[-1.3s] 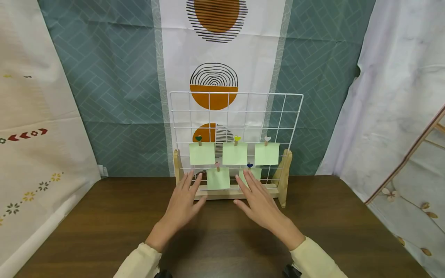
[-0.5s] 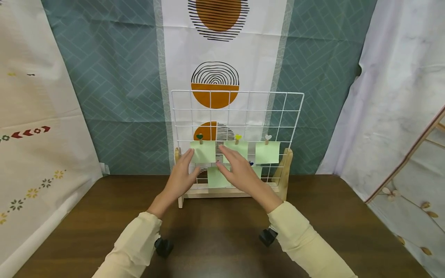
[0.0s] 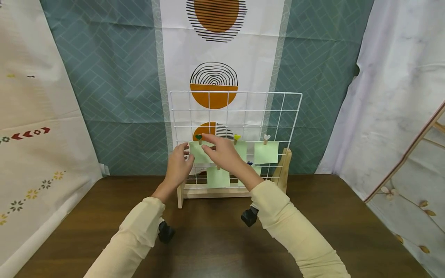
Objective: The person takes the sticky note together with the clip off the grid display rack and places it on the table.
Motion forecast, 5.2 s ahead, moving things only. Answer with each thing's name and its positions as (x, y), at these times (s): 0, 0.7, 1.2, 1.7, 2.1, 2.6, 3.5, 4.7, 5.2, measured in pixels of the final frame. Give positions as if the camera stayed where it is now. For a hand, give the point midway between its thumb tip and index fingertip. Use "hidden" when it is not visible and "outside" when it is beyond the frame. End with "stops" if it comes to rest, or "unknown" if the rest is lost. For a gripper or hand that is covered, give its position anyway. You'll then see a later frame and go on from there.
light green sticky note: (200, 154) (201, 153) (202, 153) (202, 153) (202, 154) (201, 154) (202, 180) (173, 217) (170, 219)
green heart clip: (200, 139) (199, 138) (200, 140) (201, 141) (199, 138) (201, 134) (238, 165) (280, 193) (288, 201)
left hand: (188, 149) (187, 146) (188, 145) (188, 145) (187, 145) (187, 147) (186, 175) (161, 210) (156, 214)
right hand: (200, 140) (196, 133) (195, 135) (197, 136) (196, 132) (198, 131) (234, 164) (277, 190) (284, 198)

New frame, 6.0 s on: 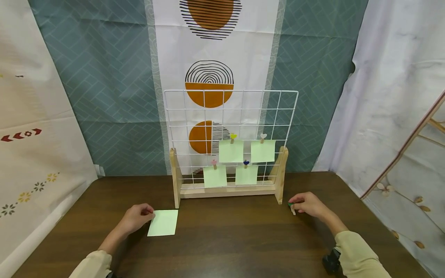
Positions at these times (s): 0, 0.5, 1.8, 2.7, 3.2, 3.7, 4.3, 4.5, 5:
left hand: (152, 215) (151, 216) (173, 177) (205, 155) (213, 149) (218, 147) stops
right hand: (289, 206) (291, 203) (272, 160) (241, 139) (232, 136) stops

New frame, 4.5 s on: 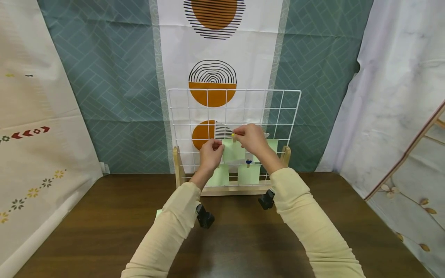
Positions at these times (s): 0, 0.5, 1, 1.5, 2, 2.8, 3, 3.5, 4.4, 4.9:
light green sticky note: (234, 151) (234, 151) (234, 151) (234, 152) (231, 157) (221, 177) (217, 185) (206, 204) (195, 217) (193, 219)
yellow heart clip: (234, 137) (235, 137) (235, 133) (237, 133) (243, 138) (256, 152) (258, 155) (272, 171) (295, 196) (301, 207)
left hand: (221, 145) (221, 145) (221, 144) (221, 146) (217, 152) (206, 172) (202, 179) (192, 199) (183, 211) (180, 213)
right hand: (231, 134) (232, 134) (233, 130) (235, 131) (240, 136) (252, 149) (256, 153) (270, 168) (293, 194) (298, 205)

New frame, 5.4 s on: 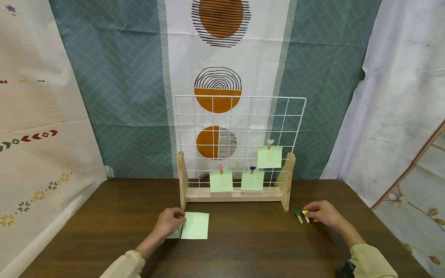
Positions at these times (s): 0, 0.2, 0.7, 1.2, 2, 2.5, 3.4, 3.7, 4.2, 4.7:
left hand: (183, 219) (180, 218) (178, 215) (179, 209) (204, 184) (231, 176) (253, 158) (258, 158) stops
right hand: (304, 214) (305, 212) (306, 209) (307, 194) (295, 162) (281, 149) (269, 137) (267, 138) stops

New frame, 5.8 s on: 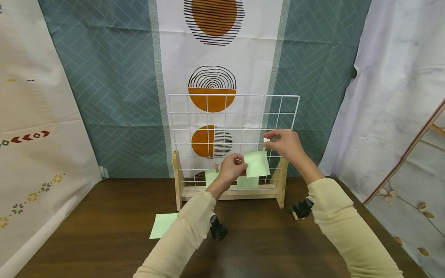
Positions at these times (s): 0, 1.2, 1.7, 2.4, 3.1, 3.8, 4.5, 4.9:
light green sticky note: (257, 164) (238, 195) (230, 211) (221, 222) (220, 223) stops
white heart clip: (266, 143) (283, 166) (292, 180) (305, 194) (309, 209) (309, 212) stops
left hand: (244, 164) (223, 192) (216, 208) (209, 218) (205, 219) (205, 221) (196, 212) (193, 208)
right hand: (262, 141) (279, 164) (289, 176) (302, 190) (306, 205) (307, 207) (309, 200) (297, 189)

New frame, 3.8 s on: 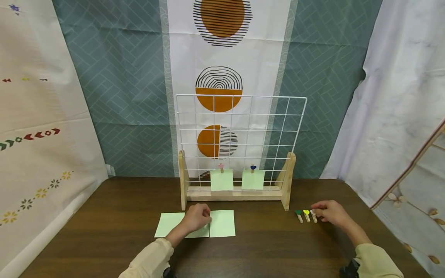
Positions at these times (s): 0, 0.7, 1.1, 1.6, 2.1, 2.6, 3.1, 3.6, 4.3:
left hand: (208, 219) (199, 210) (197, 205) (202, 189) (206, 183) (210, 181) (210, 180) (208, 178) (208, 176)
right hand: (312, 210) (314, 203) (302, 191) (273, 175) (244, 170) (223, 166) (215, 163) (217, 165) (218, 166)

